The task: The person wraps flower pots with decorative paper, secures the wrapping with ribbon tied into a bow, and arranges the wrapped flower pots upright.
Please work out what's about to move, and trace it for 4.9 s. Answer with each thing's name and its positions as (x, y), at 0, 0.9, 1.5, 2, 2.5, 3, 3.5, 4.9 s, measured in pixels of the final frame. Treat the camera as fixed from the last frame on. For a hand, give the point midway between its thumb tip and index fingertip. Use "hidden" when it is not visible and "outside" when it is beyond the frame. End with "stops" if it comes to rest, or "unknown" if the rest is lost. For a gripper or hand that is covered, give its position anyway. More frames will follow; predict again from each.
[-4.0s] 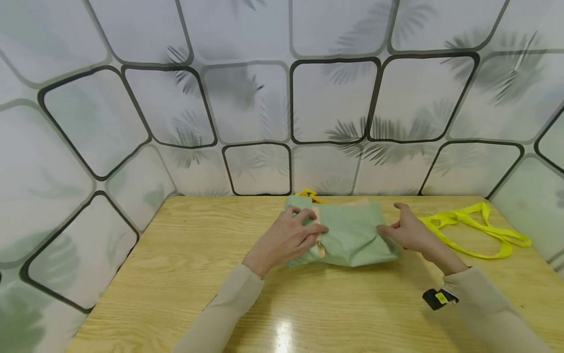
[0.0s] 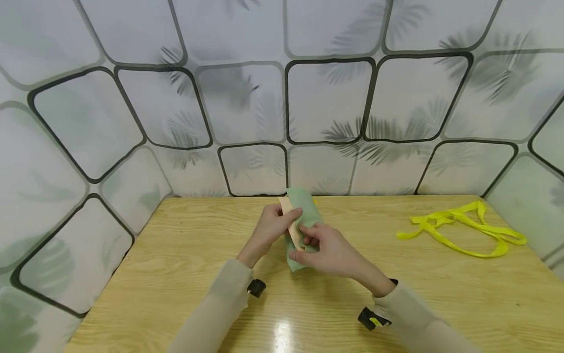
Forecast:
flower pot wrapped in green paper: (303, 224) (303, 227) (304, 226) (304, 227) (304, 226) (307, 228) (306, 228) (312, 233)
left hand: (301, 213) (300, 210) (299, 213) (298, 230) (290, 225) (299, 239) (296, 244) (308, 243)
right hand: (294, 240) (310, 236) (313, 239) (309, 238) (311, 229) (308, 232) (307, 239) (315, 245)

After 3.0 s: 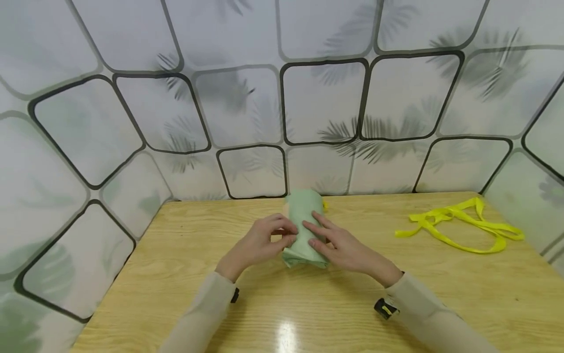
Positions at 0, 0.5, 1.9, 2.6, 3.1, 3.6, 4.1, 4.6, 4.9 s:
flower pot wrapped in green paper: (305, 227) (304, 227) (310, 232) (316, 238) stops
yellow ribbon: (461, 215) (461, 215) (461, 215) (461, 215) (461, 215) (461, 215) (461, 215) (430, 215) (419, 219)
left hand: (297, 239) (294, 244) (307, 242) (314, 249) (317, 257) (320, 253) stops
right hand: (306, 231) (305, 239) (313, 244) (324, 254) (328, 252) unknown

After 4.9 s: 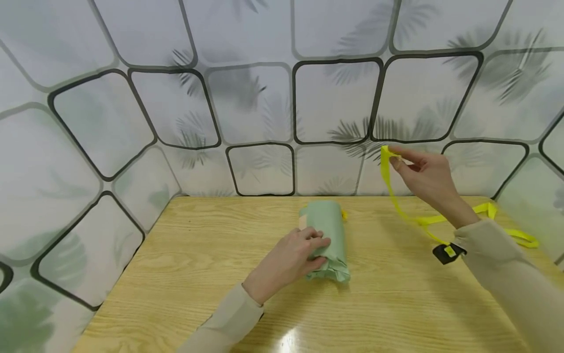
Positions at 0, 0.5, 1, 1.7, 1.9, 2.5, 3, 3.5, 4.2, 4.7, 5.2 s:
yellow ribbon: (434, 222) (401, 220) (421, 221) (420, 221) (413, 222) (413, 222) (413, 222) (413, 222) (398, 224) (384, 212) (372, 211)
left hand: (328, 253) (328, 252) (328, 253) (326, 252) (324, 251) (319, 255) (313, 257) (313, 255) (275, 223) (239, 233) unknown
right hand: (389, 154) (345, 154) (292, 169) (307, 195) (329, 216) (332, 258) (321, 252) stops

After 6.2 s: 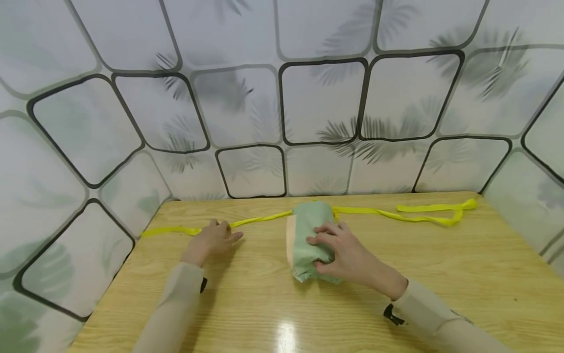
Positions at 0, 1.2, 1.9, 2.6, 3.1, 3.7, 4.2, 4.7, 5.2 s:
flower pot wrapped in green paper: (311, 239) (313, 240) (313, 240) (320, 241) (316, 213) (309, 210) (309, 211) (310, 219) (311, 235)
yellow ribbon: (345, 210) (364, 234) stops
left hand: (236, 232) (306, 255) (306, 257) (315, 258) (311, 230) (304, 217) (303, 218) (304, 227) (306, 244)
right hand: (310, 253) (315, 251) (315, 251) (325, 247) (322, 221) (316, 213) (316, 214) (318, 223) (321, 240)

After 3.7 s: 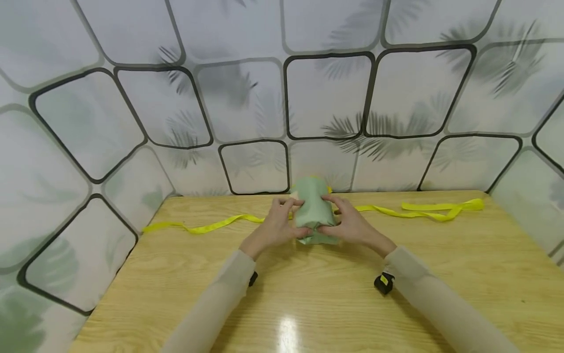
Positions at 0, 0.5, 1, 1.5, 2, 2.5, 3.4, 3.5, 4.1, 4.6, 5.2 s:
flower pot wrapped in green paper: (313, 208) (312, 209) (314, 216) (315, 233) stops
yellow ribbon: (364, 208) (364, 208) (364, 208) (364, 208) (364, 208) (364, 208) (364, 208) (364, 208) (364, 208) (368, 233) (368, 233)
left hand: (308, 215) (307, 215) (308, 225) (310, 242) (311, 246) (305, 244) (304, 255) (305, 253) (199, 216) (195, 228) (205, 246)
right hand: (320, 211) (320, 212) (322, 221) (324, 239) (321, 242) (316, 250) (310, 253) stops

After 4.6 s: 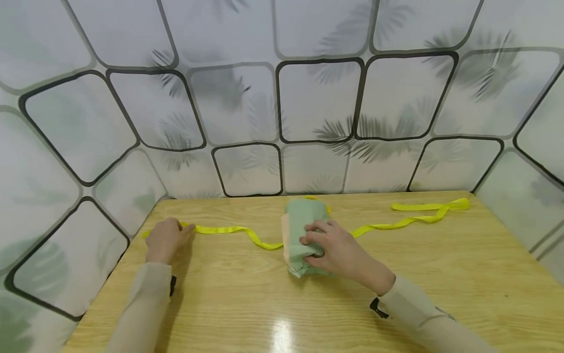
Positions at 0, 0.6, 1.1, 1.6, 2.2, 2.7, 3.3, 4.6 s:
left hand: (188, 230) (198, 248) (189, 244) (206, 233) (269, 210) (296, 206) (280, 228) (298, 258)

